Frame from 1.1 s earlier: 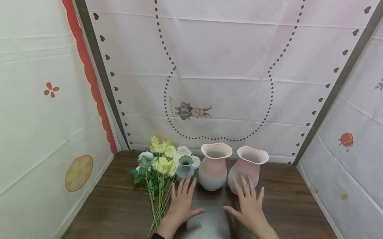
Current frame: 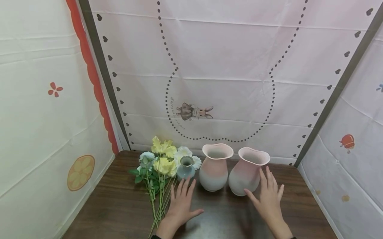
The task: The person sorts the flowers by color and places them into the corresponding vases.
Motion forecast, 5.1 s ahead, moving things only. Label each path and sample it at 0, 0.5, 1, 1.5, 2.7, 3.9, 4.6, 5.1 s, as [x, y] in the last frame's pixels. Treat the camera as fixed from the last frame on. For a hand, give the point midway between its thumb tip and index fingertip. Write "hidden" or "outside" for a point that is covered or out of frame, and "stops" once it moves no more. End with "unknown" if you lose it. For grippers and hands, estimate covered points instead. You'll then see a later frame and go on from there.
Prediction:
right hand: [244, 178] [248, 173] [249, 169] stops

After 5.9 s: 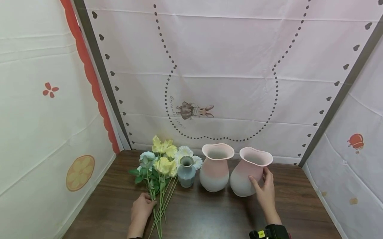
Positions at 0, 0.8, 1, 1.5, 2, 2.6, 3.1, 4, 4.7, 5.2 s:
light blue rose stem with leaves: [147, 172] [147, 172] [147, 172] [146, 171] [145, 164] [150, 156] [151, 152] [163, 148] [180, 148] [190, 151]
left hand: [146, 200] [145, 197] [145, 196] [142, 196] [140, 193] [139, 186] [143, 183] [154, 178] [168, 179] [178, 181]

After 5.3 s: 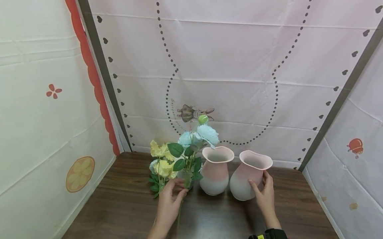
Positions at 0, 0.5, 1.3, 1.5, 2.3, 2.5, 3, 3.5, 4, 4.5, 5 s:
light blue rose stem with leaves: [192, 154] [202, 158] [211, 152] [211, 149] [214, 137] [216, 133] [225, 125] [230, 118] [238, 108] [243, 99] [251, 93]
left hand: [179, 184] [187, 187] [196, 183] [197, 180] [202, 168] [205, 165] [211, 158] [216, 151] [223, 143] [228, 133] [236, 127]

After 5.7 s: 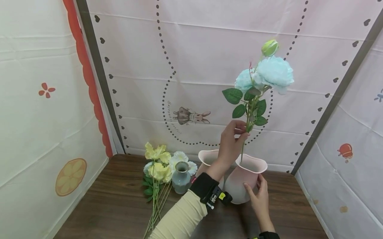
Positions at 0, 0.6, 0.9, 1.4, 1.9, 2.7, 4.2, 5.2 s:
light blue rose stem with leaves: [253, 98] [259, 104] [260, 107] [255, 154] stops
left hand: [239, 129] [241, 134] [241, 138] [233, 151] [221, 147] [208, 142] [155, 141] [139, 174]

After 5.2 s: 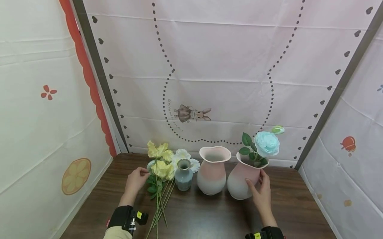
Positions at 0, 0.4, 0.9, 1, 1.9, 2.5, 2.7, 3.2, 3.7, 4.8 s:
light blue rose stem with leaves: [154, 179] [154, 179] [154, 179] [154, 179] [154, 179] [151, 174] [150, 171] [148, 161] [145, 156] [144, 141]
left hand: [142, 172] [143, 181] [146, 190] [147, 191] [150, 194] [145, 193] [143, 191] [137, 184] [135, 179] [138, 166]

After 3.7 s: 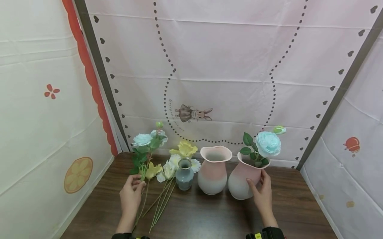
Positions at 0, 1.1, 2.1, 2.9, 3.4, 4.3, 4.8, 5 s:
light blue rose stem with leaves: [146, 155] [145, 140] [168, 128] [193, 112] [214, 96] [246, 94] [258, 107] [260, 111]
left hand: [136, 177] [139, 165] [161, 158] [186, 144] [207, 129] [236, 125] [242, 135] [243, 138]

